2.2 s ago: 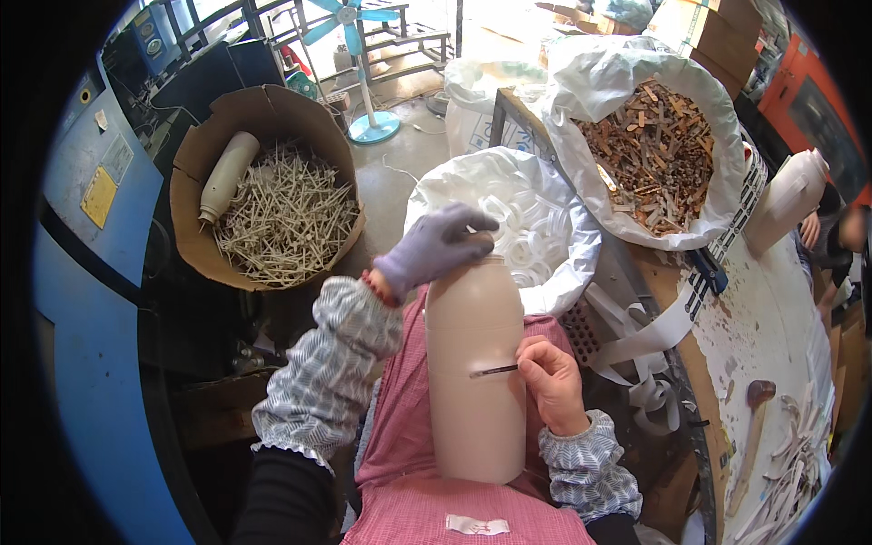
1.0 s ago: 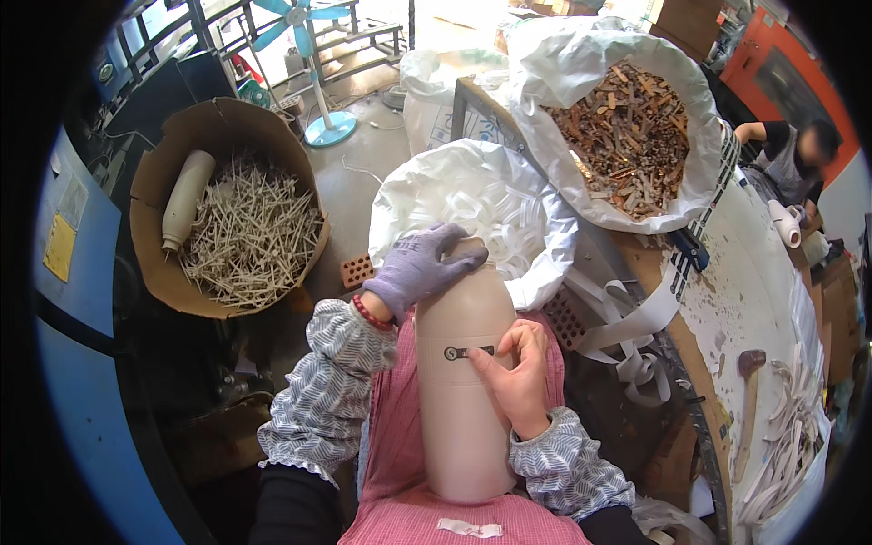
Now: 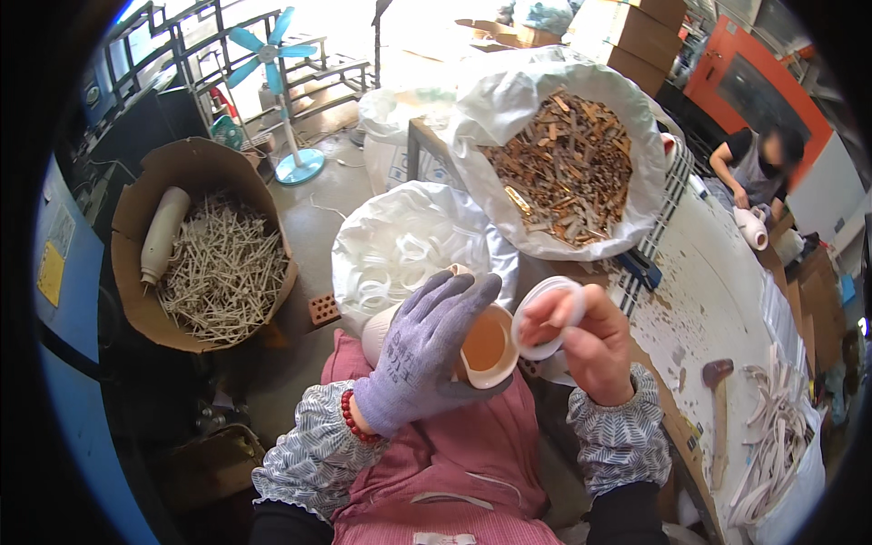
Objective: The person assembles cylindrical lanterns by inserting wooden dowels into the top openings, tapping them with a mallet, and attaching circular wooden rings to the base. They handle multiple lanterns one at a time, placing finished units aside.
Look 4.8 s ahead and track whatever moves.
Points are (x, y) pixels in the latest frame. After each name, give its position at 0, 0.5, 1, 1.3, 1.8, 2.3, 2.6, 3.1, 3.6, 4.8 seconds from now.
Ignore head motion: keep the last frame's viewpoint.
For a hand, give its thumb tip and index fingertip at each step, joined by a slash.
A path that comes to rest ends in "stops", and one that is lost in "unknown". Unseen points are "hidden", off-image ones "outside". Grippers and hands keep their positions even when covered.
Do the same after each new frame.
pale pink thermos shell: (429, 335) (437, 341) (434, 344) (441, 350) (409, 399) (385, 414) (375, 421) (435, 477) (438, 476) (398, 431)
translucent plastic ring: (548, 317) (529, 336) hidden hidden hidden hidden hidden hidden hidden hidden
small copper trim plate: hidden hidden hidden hidden hidden hidden (521, 249) (422, 414) hidden hidden
left hand: (497, 376)/(497, 282) (509, 378)/(511, 283) (505, 391)/(507, 306) (508, 392)/(516, 318) (436, 423)/(444, 367) (350, 478)/(326, 433) (325, 435)/(321, 415) (419, 435)/(426, 413) (418, 415)/(416, 417) (377, 478)/(398, 455)
right hand: (562, 333)/(555, 316) (528, 357)/(515, 327) (496, 379)/(498, 373) (495, 371)/(495, 365) (538, 309)/(522, 297) (544, 195)/(542, 192) (526, 258)/(523, 242) (441, 421)/(441, 410) (432, 421)/(437, 415) (411, 447)/(412, 435)

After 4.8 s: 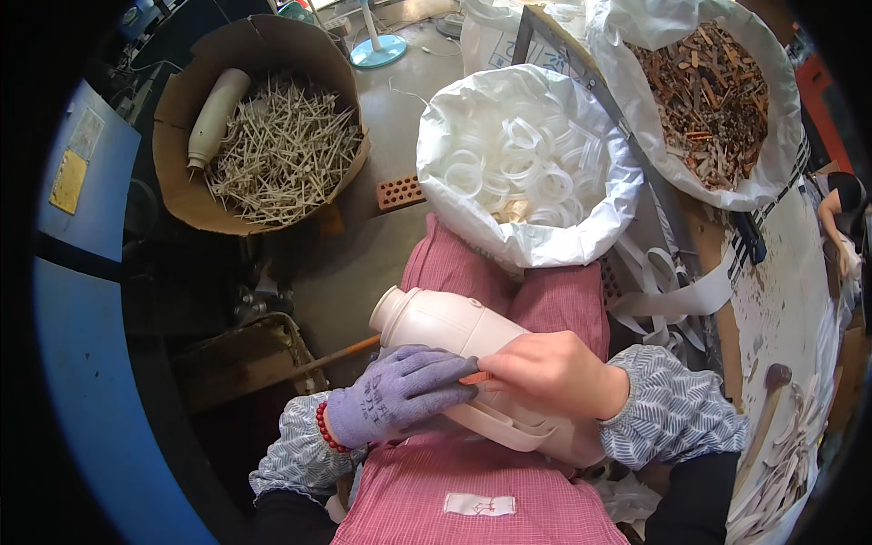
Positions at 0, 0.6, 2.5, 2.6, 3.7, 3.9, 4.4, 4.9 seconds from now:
pale pink thermos shell: (477, 357) (479, 369) (636, 331) (645, 338) (574, 283) (545, 268) (586, 387) (500, 360)
red-headed wooden mallet: (764, 416) (764, 416) (764, 376) (763, 404) (759, 434) stops
round pink base cap: hidden hidden hidden hidden (698, 432) (722, 362) (685, 430) hidden
small copper trim plate: (476, 377) (465, 407) (684, 278) (693, 288) (587, 198) (528, 180) hidden hidden
left hand: (437, 411)/(473, 389) (446, 425)/(445, 395) (629, 231)/(645, 224) (630, 216)/(639, 213) (456, 218)/(465, 197) (421, 243)/(427, 222) (474, 340)/(494, 321) (437, 230)/(460, 169)
right hand: (491, 382)/(497, 367) (481, 425)/(485, 415) (760, 376)/(775, 371) (753, 423)/(766, 421) (692, 454)/(709, 425) (697, 388)/(729, 361) (619, 494)/(657, 484) (733, 387)/(733, 371)

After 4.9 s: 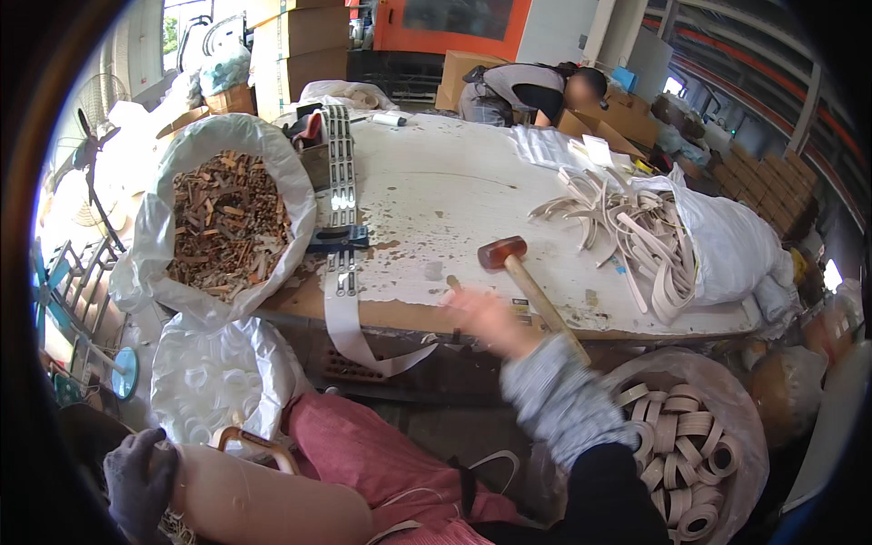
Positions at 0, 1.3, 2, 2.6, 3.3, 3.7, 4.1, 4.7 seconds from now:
pale pink thermos shell: (266, 501) (300, 498) (295, 530) (233, 524) (490, 119) (481, 125) (473, 130) (473, 130)
curved pink carrying handle: hidden (319, 382) (265, 416) (143, 475) hidden hidden hidden hidden
left hand: (174, 475)/(155, 447) (297, 491)/(295, 480) (290, 498)/(291, 494) (157, 492)/(164, 471) outside outside outside outside
right hand: (468, 312)/(454, 307) (364, 444)/(351, 430) (342, 460)/(330, 452) (239, 425)/(220, 399) (457, 187)/(473, 163) (408, 225)/(406, 218) (400, 224)/(400, 220) (295, 368)/(292, 366)

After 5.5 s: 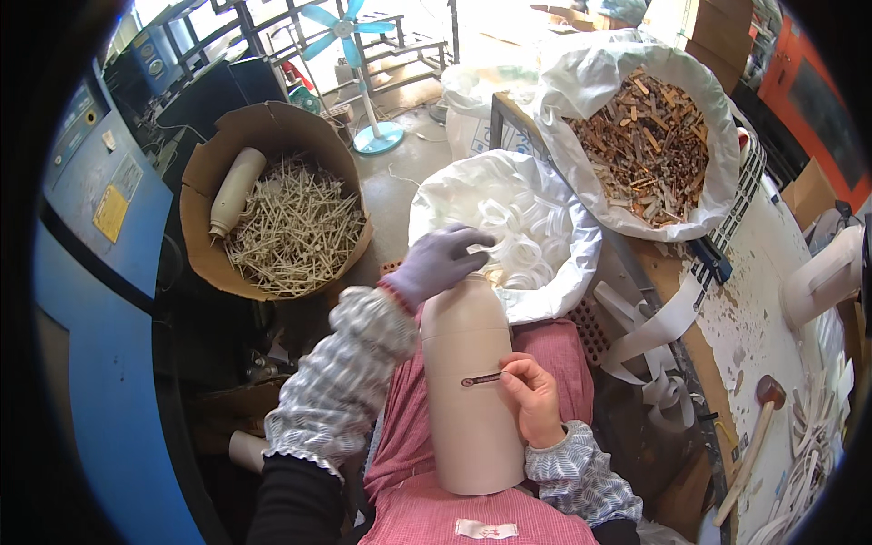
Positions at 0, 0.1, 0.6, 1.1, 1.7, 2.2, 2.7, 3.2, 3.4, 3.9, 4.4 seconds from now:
pale pink thermos shell: (471, 384) (465, 382) (483, 380) (483, 381) (483, 388) (433, 360) (359, 297) (347, 258) (241, 208) (475, 363) (491, 330)
translucent plastic ring: hidden hidden hidden hidden hidden hidden hidden (517, 196) (541, 227) (640, 291) hidden
narrow dark label sticker: (482, 379) (475, 376) (483, 366) (494, 355) (486, 352) hidden hidden hidden hidden hidden hidden
left hand: (477, 267)/(480, 250) (456, 298)/(465, 269) (482, 321)/(493, 293) (476, 360)/(497, 295) (508, 321)/(495, 270) (336, 278)/(361, 221) (307, 262)/(297, 243) (311, 216)/(289, 215) (245, 161)/(224, 131) (492, 372)/(530, 331) (568, 370)/(575, 263)
right hand: (498, 378)/(500, 376) (497, 372)/(497, 372) (507, 364)/(503, 364) (513, 362)/(507, 361) (509, 380)/(529, 348) (503, 326)/(495, 316) (464, 310)/(464, 295) (505, 216)/(507, 209) (531, 226)/(534, 227) (640, 312)/(631, 265) (571, 348)/(560, 345)

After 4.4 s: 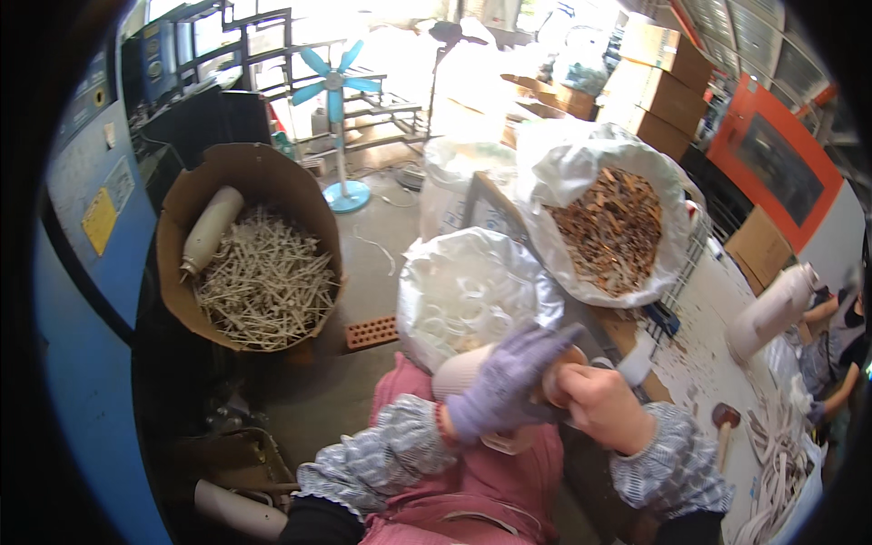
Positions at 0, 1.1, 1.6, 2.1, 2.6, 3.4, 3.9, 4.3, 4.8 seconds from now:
pale pink thermos shell: (497, 384) (475, 404) (484, 472) (485, 481) (483, 487) (492, 485) (493, 450) (508, 446) (508, 446)
small copper trim plate: hidden (584, 276) (548, 301) (492, 411) (488, 431) hidden hidden hidden hidden
left hand: (563, 410)/(572, 329) (342, 379)/(329, 329) (457, 434)/(462, 425) (480, 417)/(485, 400) (478, 440)/(485, 420) (486, 433)/(482, 433) (461, 458)/(471, 434) (534, 356)/(560, 327) (528, 295)/(546, 275)
right hand: (566, 392)/(558, 390) (592, 279)/(587, 275) (554, 312)/(557, 310) (498, 424)/(494, 402) (499, 436)/(499, 425) (506, 421)/(511, 418) (592, 266)/(594, 266) (614, 262)/(610, 261) (617, 252)/(618, 249)

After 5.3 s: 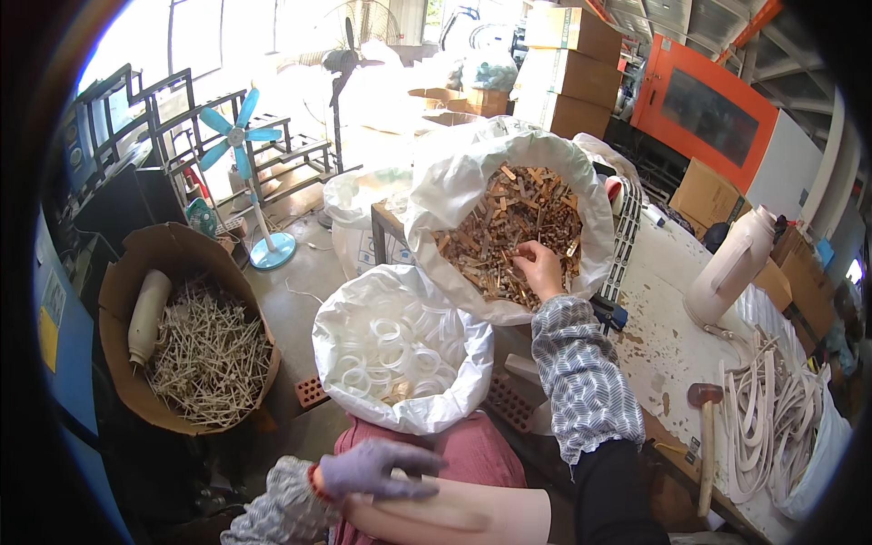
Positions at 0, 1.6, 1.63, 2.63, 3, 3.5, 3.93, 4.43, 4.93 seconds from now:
pale pink thermos shell: (447, 518) (439, 516) (449, 514) (579, 438) (548, 422) (551, 446) (526, 463) (458, 458) (449, 455)
red-headed wooden mallet: (707, 435) (707, 435) (707, 435) (647, 366) (679, 409) (690, 412) stops
round pink base cap: hidden hidden hidden hidden outside outside (709, 509) (632, 483) (601, 464)
small copper trim plate: (516, 253) hidden hidden (602, 385) (565, 357) (563, 373) (523, 386) hidden hidden
left hand: (425, 497)/(441, 472) outside/(410, 516) (414, 536)/(415, 506) (501, 368)/(512, 349) (483, 335)/(490, 326) (469, 365)/(471, 362) (420, 399)/(436, 399) (349, 465)/(354, 448) (283, 408)/(287, 395)
right hand: (511, 255)/(515, 246) outside/(437, 525) (451, 538)/(446, 515) (628, 375)/(636, 365) (698, 459)/(709, 451) outside (704, 535)/(706, 502) (580, 488)/(596, 461) (566, 470)/(563, 451)

